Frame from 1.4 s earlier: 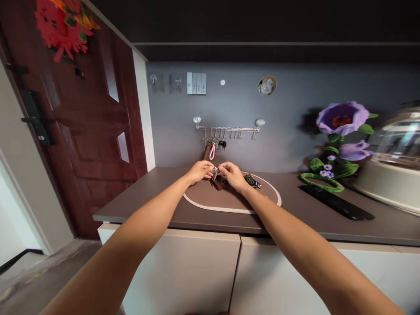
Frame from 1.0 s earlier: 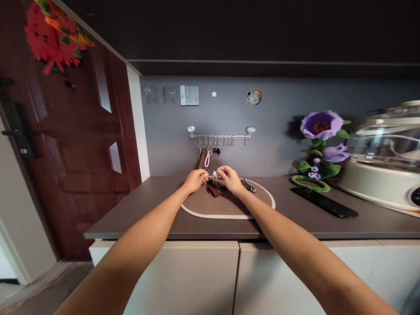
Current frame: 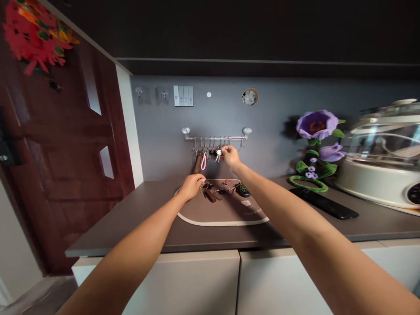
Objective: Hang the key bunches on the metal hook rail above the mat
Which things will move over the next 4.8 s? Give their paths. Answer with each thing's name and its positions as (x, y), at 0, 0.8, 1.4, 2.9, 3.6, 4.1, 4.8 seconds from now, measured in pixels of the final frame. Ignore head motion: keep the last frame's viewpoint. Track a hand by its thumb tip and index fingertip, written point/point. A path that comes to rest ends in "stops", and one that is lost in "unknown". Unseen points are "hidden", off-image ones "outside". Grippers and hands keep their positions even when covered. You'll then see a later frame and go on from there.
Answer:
left hand: (204, 179)/(206, 183) (204, 181)/(206, 186) (203, 180)/(205, 185) (203, 180)/(206, 182) (206, 181)/(208, 183) (207, 184)/(210, 185) (209, 194)/(213, 195)
right hand: (222, 149)/(221, 149) (223, 146)/(223, 147) (222, 149)/(222, 151) (222, 159)/(221, 153) (225, 168)/(224, 164) (220, 180)/(219, 181) (229, 183)/(225, 183)

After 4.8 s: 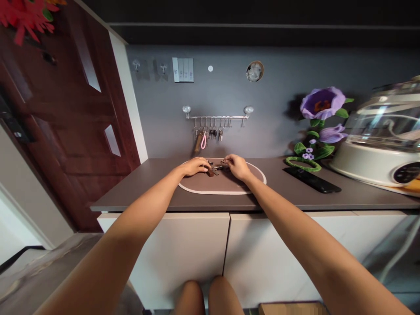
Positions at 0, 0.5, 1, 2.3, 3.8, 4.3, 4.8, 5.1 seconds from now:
key bunch with brown leather strap: (210, 170) (209, 166) (203, 154) (203, 150) (223, 156) (230, 149) (229, 140) (226, 140)
left hand: (208, 170)/(212, 171) (207, 168)/(209, 166) (201, 147)/(201, 147) (196, 138)/(199, 139) (215, 166)/(215, 161) (216, 164)/(216, 166) (213, 160)/(214, 163) (212, 160)/(213, 163)
right hand: (227, 161)/(223, 161) (233, 156)/(230, 154) (233, 154)/(231, 153) (215, 161)/(214, 156) (233, 142)/(232, 148) (235, 130)/(234, 136) (232, 124)/(233, 128) (229, 123)/(229, 127)

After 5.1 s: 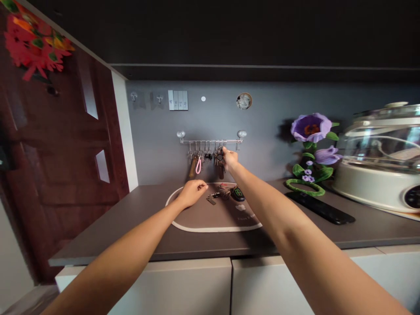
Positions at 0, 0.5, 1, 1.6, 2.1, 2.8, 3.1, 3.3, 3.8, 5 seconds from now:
key bunch with black key and metal tag: (214, 197) (214, 197) (214, 197) (214, 197) (218, 195) (216, 194) (215, 193) (214, 192) (215, 188) (218, 182)
left hand: (207, 187)/(208, 190) (207, 187)/(207, 191) (206, 187)/(207, 189) (213, 187)/(215, 187) (220, 191)/(220, 194) (216, 192)/(213, 198) (214, 188)/(213, 194) (213, 185)/(213, 191) (216, 177)/(217, 182) (216, 175)/(215, 180)
right hand: (223, 147)/(223, 151) (223, 151)/(222, 155) (222, 157)/(222, 156) (227, 180)/(223, 177) (228, 186)/(223, 185) (227, 186)/(222, 185) (226, 187)/(221, 186) (224, 186)/(220, 184) (220, 184)/(219, 185) (224, 178)/(223, 180)

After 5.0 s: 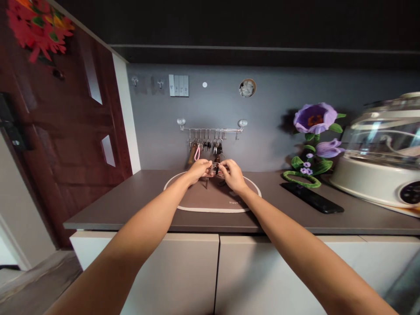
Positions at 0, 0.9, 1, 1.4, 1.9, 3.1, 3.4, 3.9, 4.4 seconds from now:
key bunch with black key and metal tag: (215, 169) (222, 157) (223, 153) (224, 144) (222, 144) (223, 150) stops
left hand: (213, 162)/(212, 167) (216, 167)/(217, 172) (216, 167)/(216, 172) (216, 168)/(216, 173) (216, 167)/(217, 173) (216, 170)/(217, 173) (220, 173)/(222, 172) (233, 180)/(235, 176) (234, 188)/(236, 180)
right hand: (221, 165)/(220, 167) (226, 150)/(225, 153) (227, 146)/(226, 148) (228, 135)/(228, 138) (226, 137)/(224, 138) (229, 146)/(229, 143) (234, 157)/(233, 154) (242, 170)/(238, 167) (240, 171)/(236, 168)

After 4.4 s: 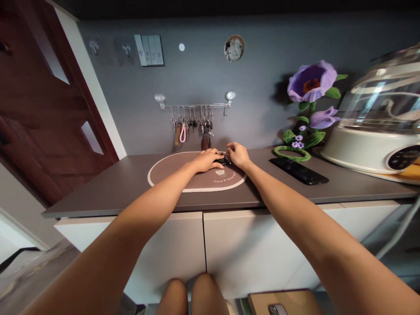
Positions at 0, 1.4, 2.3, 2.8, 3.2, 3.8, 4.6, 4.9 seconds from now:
key bunch with black-green fob and red tag: (224, 160) (207, 146) (205, 143) (213, 148) (222, 147) (219, 136) (216, 124) (216, 126)
left hand: (223, 167)/(225, 158) (197, 128)/(203, 134) (191, 131)/(195, 130) (200, 143)/(207, 143) (210, 153)/(214, 152) (204, 140)/(206, 144) (199, 137)/(202, 140) (199, 137)/(202, 140)
right hand: (229, 149)/(226, 146) (219, 148)/(216, 145) (216, 146)/(216, 149) (225, 138)/(225, 142) (233, 131)/(231, 137) unknown

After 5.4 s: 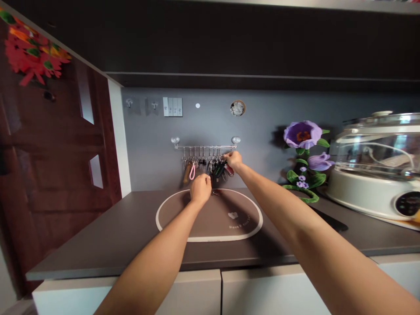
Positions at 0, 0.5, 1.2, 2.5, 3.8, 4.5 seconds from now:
small key with red cord: hidden hidden (218, 191) (216, 192) (219, 188) (229, 175)
left hand: (208, 177)/(209, 180) (208, 180)/(209, 182) (212, 192)/(211, 192) (211, 189)/(213, 192) (214, 181)/(216, 184) (218, 190)/(218, 195)
right hand: (224, 156)/(224, 159) (229, 160)/(225, 159) (225, 193)/(222, 191) (220, 192)/(218, 191) (221, 183)/(220, 185) (231, 169)/(231, 172)

